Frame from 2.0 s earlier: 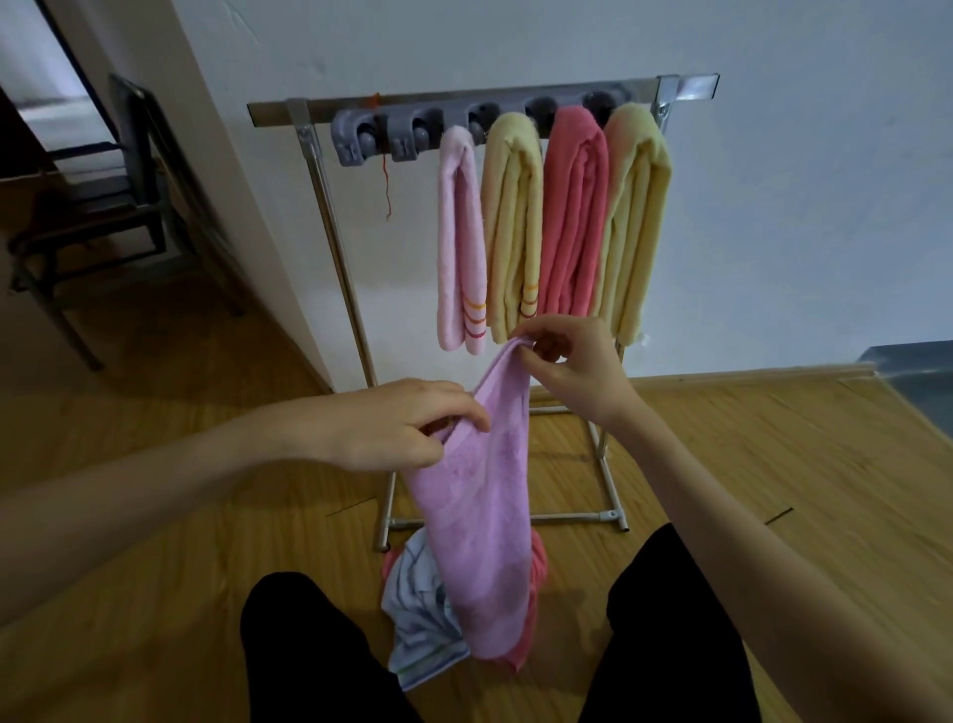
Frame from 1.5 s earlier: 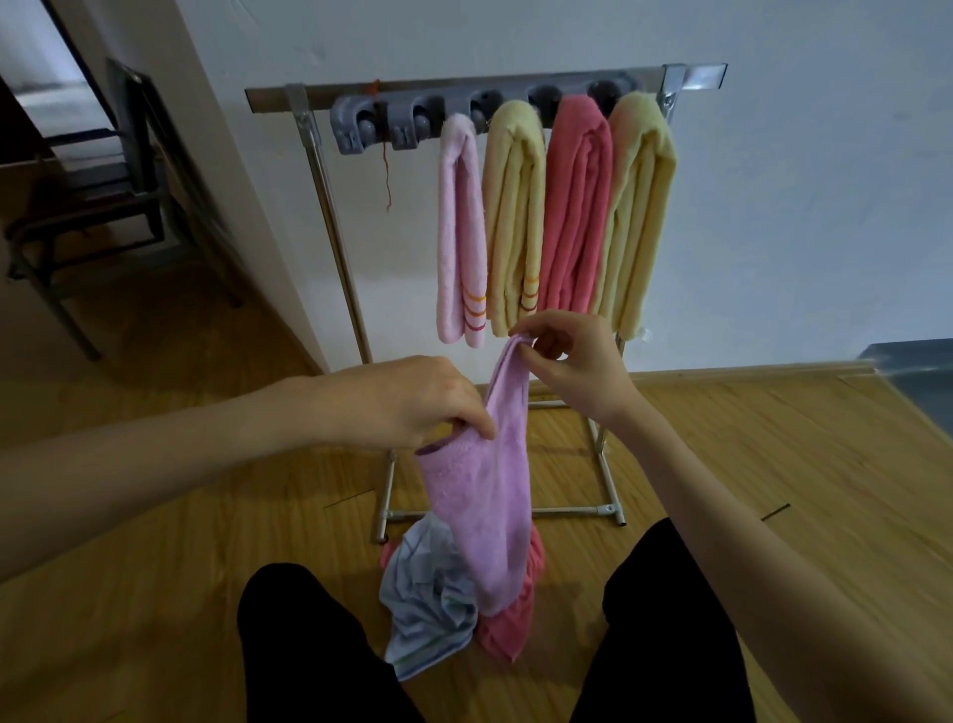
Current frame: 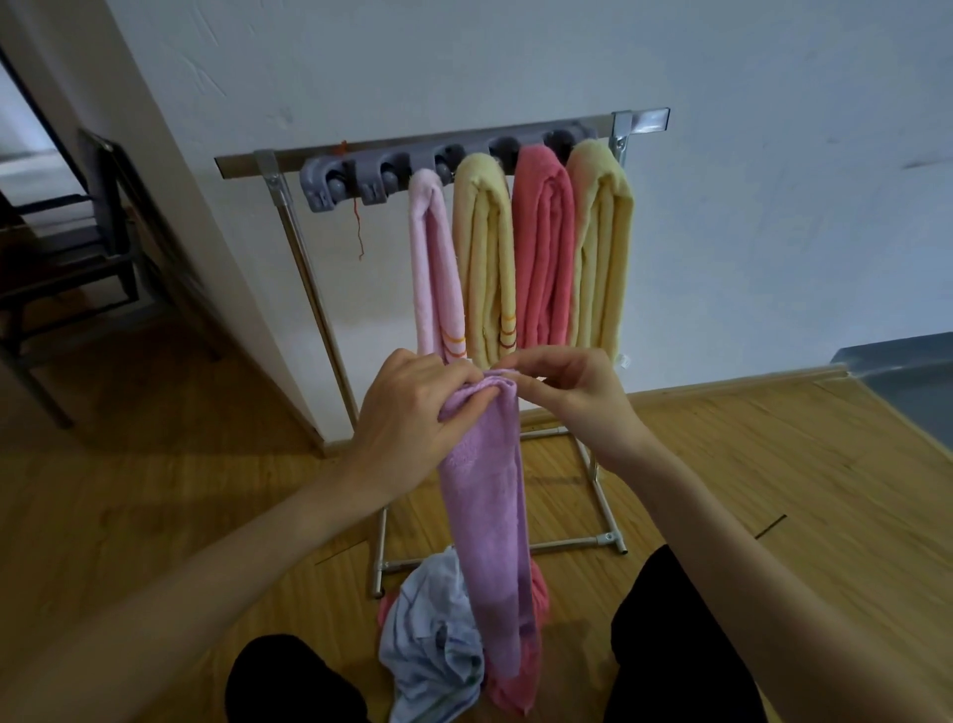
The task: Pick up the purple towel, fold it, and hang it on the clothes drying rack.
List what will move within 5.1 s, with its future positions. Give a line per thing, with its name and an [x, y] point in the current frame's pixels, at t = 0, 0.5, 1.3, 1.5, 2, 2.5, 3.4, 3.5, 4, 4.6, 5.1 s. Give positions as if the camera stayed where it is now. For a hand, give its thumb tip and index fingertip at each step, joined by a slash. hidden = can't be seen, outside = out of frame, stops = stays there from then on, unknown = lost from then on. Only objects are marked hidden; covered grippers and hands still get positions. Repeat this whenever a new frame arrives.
purple towel: [485, 514] [498, 515] [490, 475] [485, 517] [447, 545] [460, 509] [430, 303] [423, 255] [423, 141] [432, 192] [448, 284]
left hand: [499, 392]/[486, 380] [500, 385]/[477, 361] [476, 578]/[460, 576] [454, 554]/[438, 562] [469, 487]/[473, 495] [452, 476]/[452, 481] [367, 310]/[399, 291] [363, 262]/[393, 245] [370, 164]/[382, 145] [385, 217]/[408, 177] [402, 255]/[405, 201]
right hand: [503, 376]/[494, 366] [504, 379]/[497, 354] [534, 357]/[524, 343] [573, 403]/[583, 391] [532, 513]/[506, 468] [494, 492]/[497, 496] [484, 307]/[441, 302] [483, 249]/[439, 248] [460, 153]/[450, 130] [449, 209]/[444, 200] [462, 246]/[449, 211]

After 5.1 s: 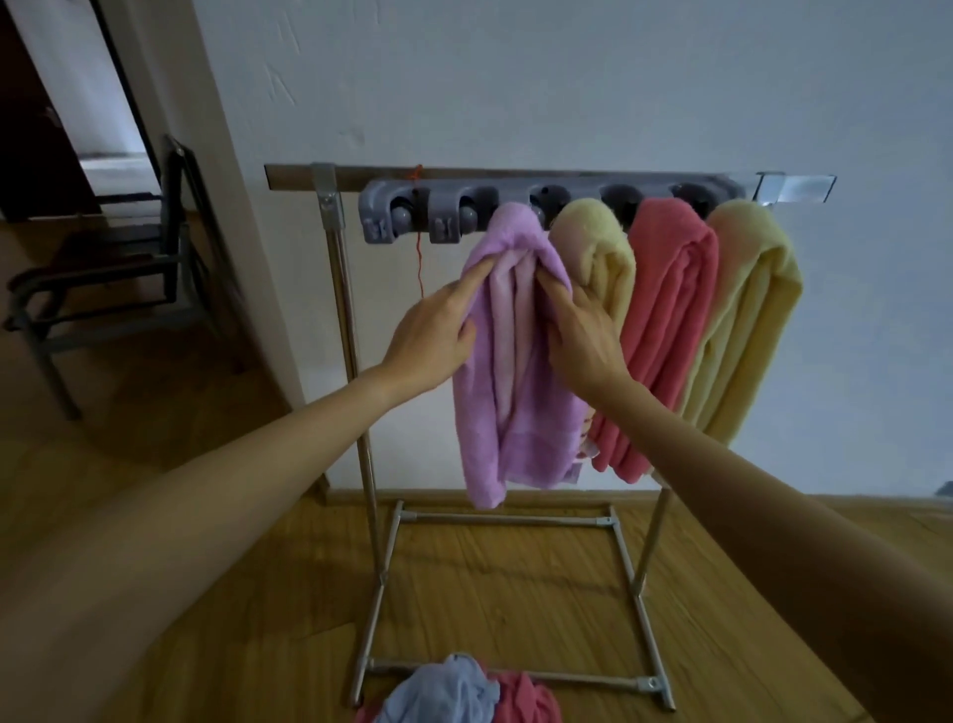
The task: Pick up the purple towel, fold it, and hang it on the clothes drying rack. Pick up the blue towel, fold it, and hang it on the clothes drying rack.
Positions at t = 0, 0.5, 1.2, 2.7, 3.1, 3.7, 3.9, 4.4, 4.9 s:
purple towel: [514, 350] [506, 419] [562, 439] [491, 411] [480, 425] [541, 457] stops
light blue striped towel: [436, 696] [436, 696] [436, 696] [436, 696] [436, 696] [436, 696] [436, 696] [436, 696] [419, 656]
left hand: [471, 314]/[488, 246] [450, 385]/[441, 388] [533, 407]/[505, 394] [437, 380]/[431, 380] [493, 418]/[477, 405] [431, 637]/[426, 603] [422, 689]/[414, 687] outside outside
right hand: [549, 312]/[539, 266] [561, 395]/[559, 370] [592, 392]/[590, 379] [533, 394]/[540, 384] [509, 407]/[506, 402] [517, 627]/[522, 586] [511, 688]/[509, 652] outside/[465, 722] outside

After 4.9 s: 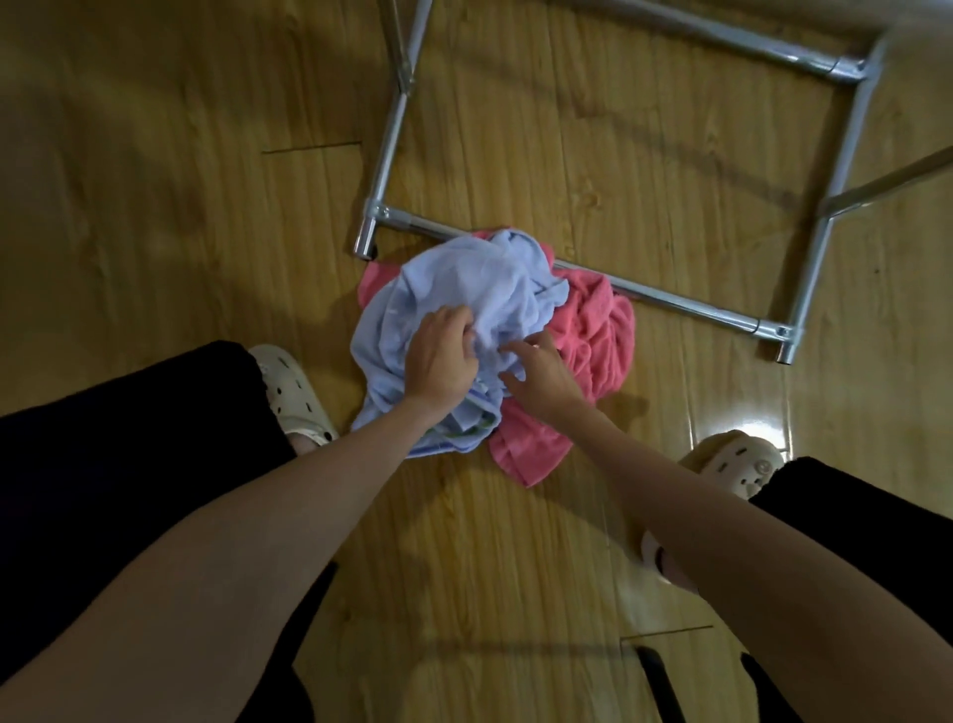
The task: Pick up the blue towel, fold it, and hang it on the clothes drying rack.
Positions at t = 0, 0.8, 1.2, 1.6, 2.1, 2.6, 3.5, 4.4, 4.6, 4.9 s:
left hand: [467, 329]/[468, 341] [455, 531]/[467, 582] unknown
right hand: [505, 376]/[503, 350] [658, 704]/[734, 654] unknown

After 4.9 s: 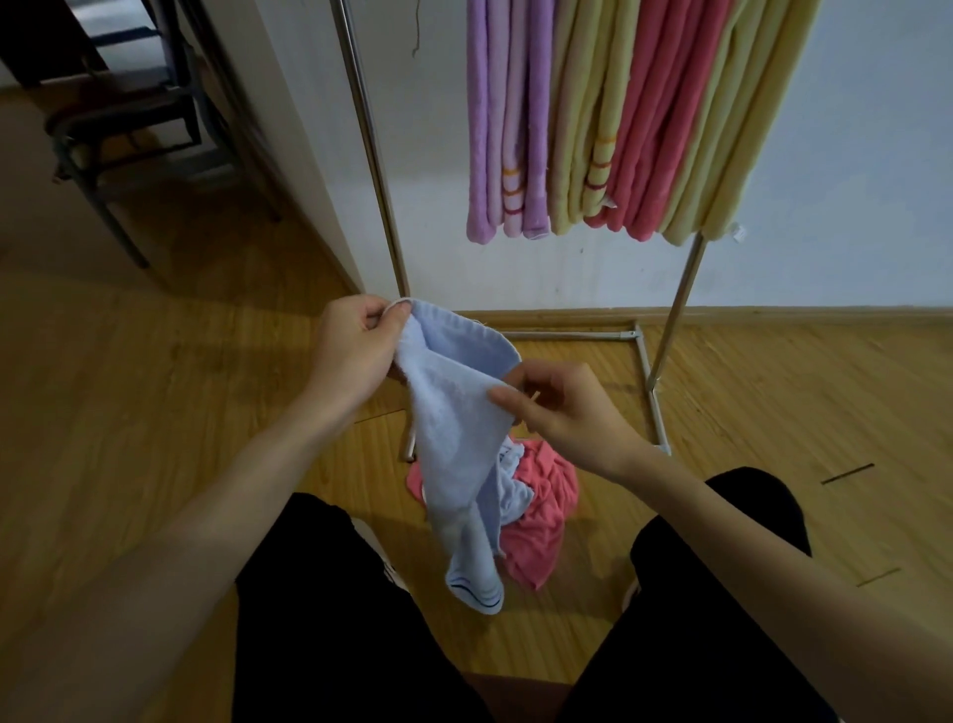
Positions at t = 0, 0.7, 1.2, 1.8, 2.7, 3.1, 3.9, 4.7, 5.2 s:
light blue striped towel: [459, 440] [487, 395] [517, 392] [524, 417] [527, 438] [517, 436] [510, 408] [489, 374] [466, 430]
left hand: [402, 298]/[413, 320] [380, 234]/[387, 232] [427, 280]/[476, 263] [456, 373]/[518, 383] [508, 352]/[509, 366] [538, 313]/[521, 316] [528, 244]/[517, 249] [507, 442]/[496, 426] [489, 376]/[484, 385]
right hand: [491, 390]/[497, 405] [567, 240]/[566, 231] [593, 246]/[600, 241] [581, 256]/[565, 253] [556, 279]/[559, 276] [536, 286]/[541, 280] [538, 268]/[523, 241] [528, 201]/[517, 199] [571, 383]/[586, 373]

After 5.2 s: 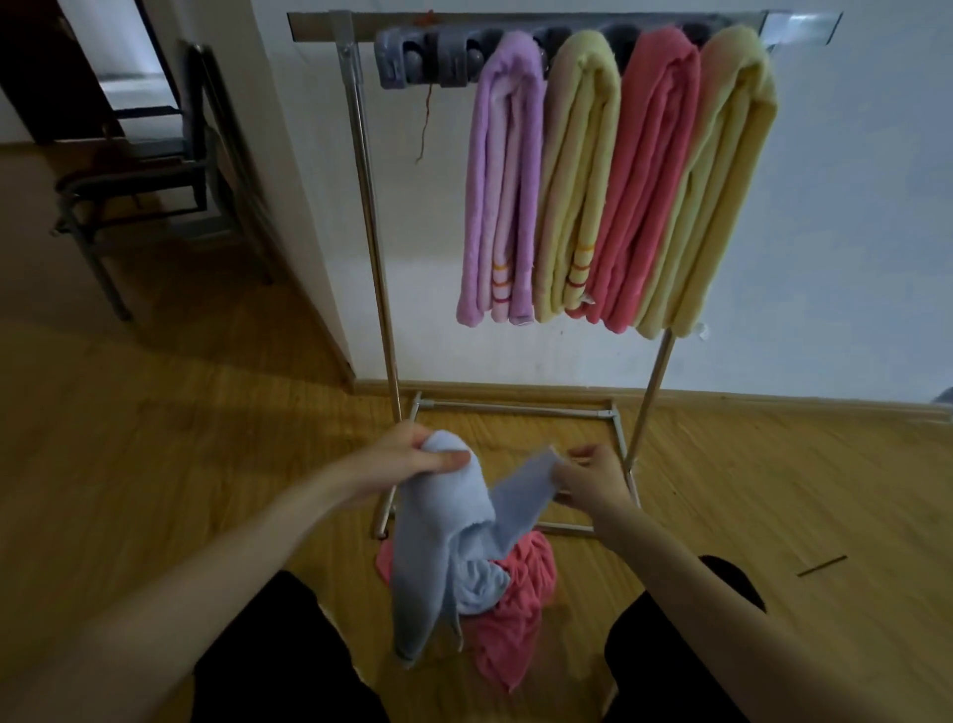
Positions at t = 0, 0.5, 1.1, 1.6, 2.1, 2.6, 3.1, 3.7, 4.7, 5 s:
light blue striped towel: [447, 514] [453, 526] [486, 490] [461, 393] [443, 179] [399, 139] [415, 151] [431, 186] [420, 189] [432, 210]
left hand: [474, 462]/[467, 468] [494, 473]/[480, 480] [452, 491]/[438, 491] [411, 359]/[415, 357] [402, 224]/[427, 183] [373, 90]/[387, 11] [417, 89]/[433, 32] [422, 141]/[443, 80] [377, 258]/[366, 252] [409, 288]/[397, 284]
right hand: [552, 469]/[566, 460] [500, 501]/[468, 481] [544, 456]/[546, 458] [539, 377]/[497, 396] [508, 190]/[492, 193] [460, 117]/[457, 77] [456, 140]/[486, 62] [465, 165]/[470, 110] [436, 231]/[440, 233] [449, 271]/[456, 266]

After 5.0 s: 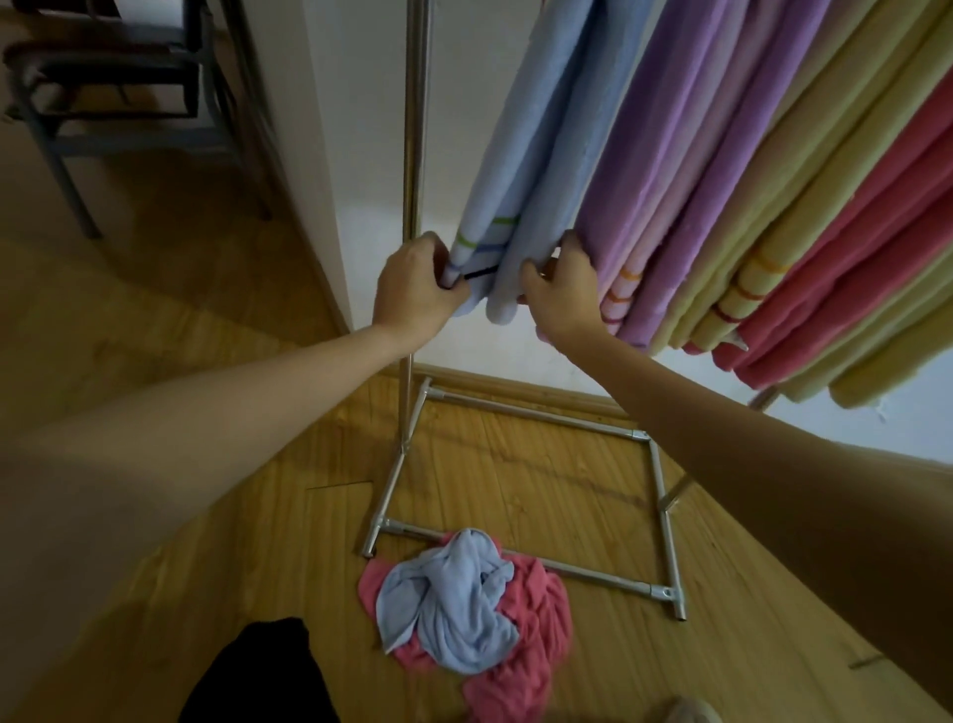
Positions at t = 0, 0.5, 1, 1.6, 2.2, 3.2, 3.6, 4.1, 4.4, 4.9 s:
light blue striped towel: [536, 164] [919, 318] stops
light blue towel with a white tag: [450, 604] [450, 604] [450, 604] [450, 604] [460, 541] outside hidden hidden hidden hidden
left hand: [464, 280]/[446, 271] [434, 476]/[434, 464] [432, 566]/[430, 562] [433, 565]/[434, 570] [399, 629]/[398, 636] [489, 596]/[499, 606] [493, 578]/[508, 581] [385, 587]/[406, 617] [318, 570]/[329, 564] outside
right hand: [531, 265]/[542, 258] [531, 461]/[534, 445] [493, 595]/[488, 574] [482, 609]/[475, 583] [464, 630]/[453, 591] [505, 670]/[497, 671] outside outside outside [656, 686]/outside

